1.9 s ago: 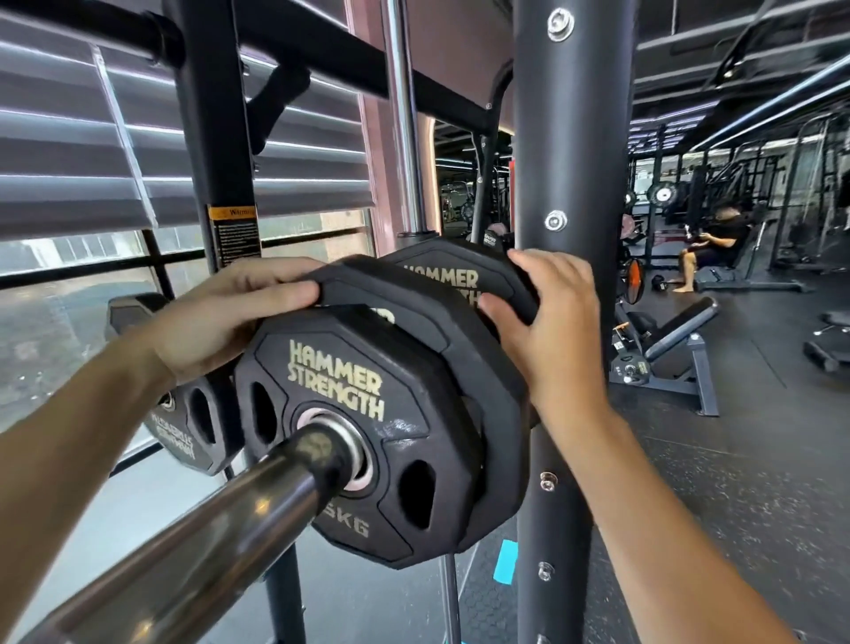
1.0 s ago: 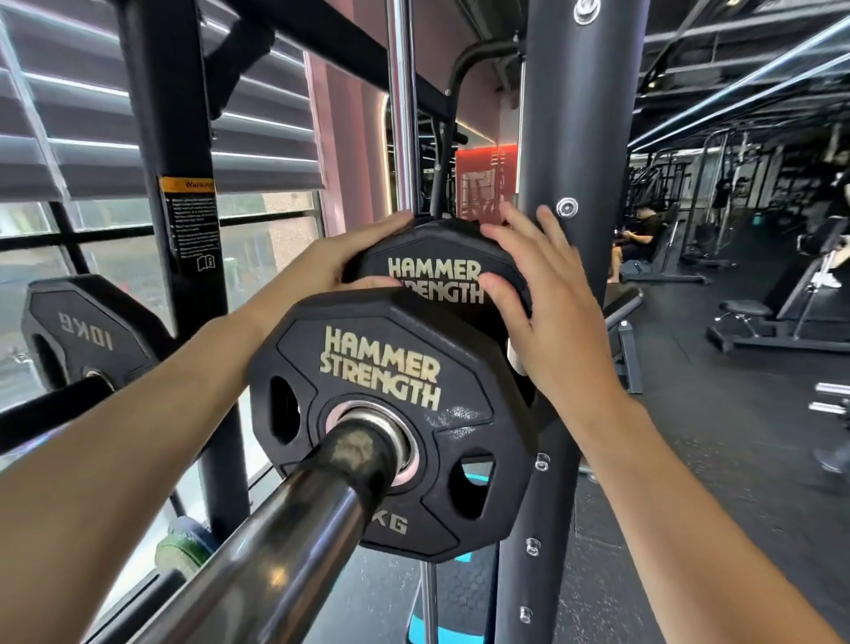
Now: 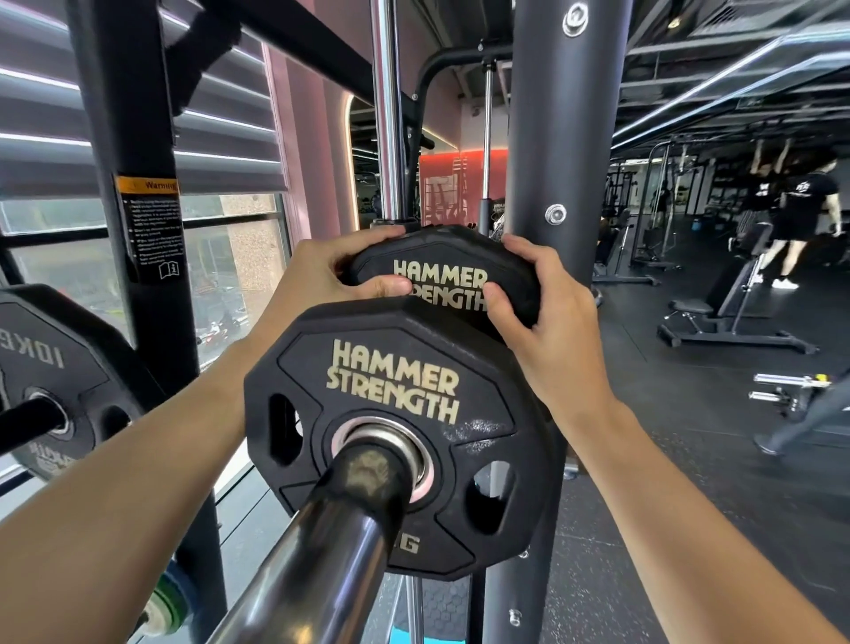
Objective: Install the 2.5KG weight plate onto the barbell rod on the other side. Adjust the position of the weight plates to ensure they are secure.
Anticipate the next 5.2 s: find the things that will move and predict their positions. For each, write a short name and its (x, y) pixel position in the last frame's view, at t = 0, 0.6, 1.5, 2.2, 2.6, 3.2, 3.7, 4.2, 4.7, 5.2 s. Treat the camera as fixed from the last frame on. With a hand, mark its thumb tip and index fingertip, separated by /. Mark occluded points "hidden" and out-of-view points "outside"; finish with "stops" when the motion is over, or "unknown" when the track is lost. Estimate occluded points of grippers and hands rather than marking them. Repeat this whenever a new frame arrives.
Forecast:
small black 2.5KG weight plate: (396, 438) (396, 438) (414, 389) (439, 353) (441, 352) (443, 351) (428, 348) (428, 348) hidden hidden
left hand: (405, 286)/(399, 229) (395, 284)/(398, 237) (359, 426)/(363, 278) (385, 380)/(387, 263) (388, 386)/(390, 266) (389, 382)/(365, 253) (500, 567)/(456, 520) outside outside/(798, 477) (826, 458)/(767, 427)
right hand: (490, 283)/(508, 241) (475, 276)/(485, 248) (389, 433)/(437, 264) (441, 379)/(458, 256) (444, 390)/(459, 257) (445, 383)/(458, 254) (630, 575)/(701, 472) outside outside outside

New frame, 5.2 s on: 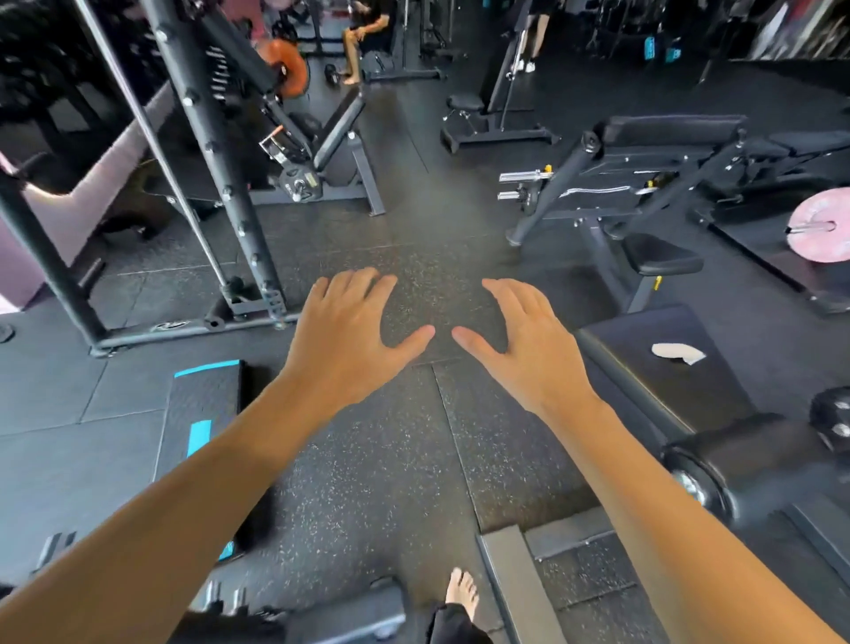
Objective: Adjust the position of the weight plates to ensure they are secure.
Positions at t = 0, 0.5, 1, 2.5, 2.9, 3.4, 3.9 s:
left hand: (428, 328)/(386, 285) (420, 182)/(384, 165) (365, 107)/(339, 101) outside outside outside outside
right hand: (461, 326)/(486, 281) (435, 184)/(446, 161) (379, 104)/(387, 90) outside outside outside outside

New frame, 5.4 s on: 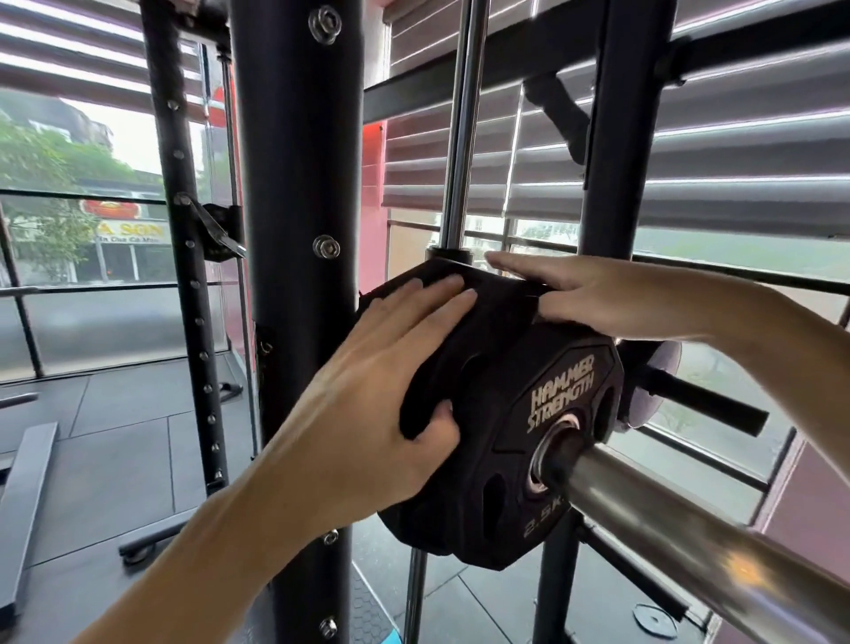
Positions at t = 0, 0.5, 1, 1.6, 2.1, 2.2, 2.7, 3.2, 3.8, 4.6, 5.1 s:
small black 2.5KG weight plate: (542, 445) (542, 445) (542, 445) (542, 445) (542, 445) (542, 445) (542, 445) (542, 445) (548, 446) (486, 407) (487, 406)
larger black Hammer Strength weight plate: (471, 405) (473, 403) (462, 385) (458, 378) (454, 382) (451, 381) (444, 382) (448, 382) (481, 390) stops
left hand: (453, 399)/(473, 281) (434, 412)/(468, 281) (438, 414)/(395, 325) (439, 337)/(420, 268) (429, 341)/(427, 269) (424, 339)/(426, 267) (422, 340)/(431, 262) (433, 335)/(431, 260) (553, 450)/(522, 327) (466, 407)/(467, 307) (472, 401)/(469, 303)
right hand: (527, 307)/(482, 253) (534, 313)/(487, 261) (474, 312)/(455, 255) (485, 333)/(450, 254) (488, 326)/(457, 245) (487, 326)/(452, 248) (484, 323)/(445, 252) (485, 316)/(455, 251) (555, 428)/(542, 282) (475, 381)/(498, 263) (477, 382)/(496, 265)

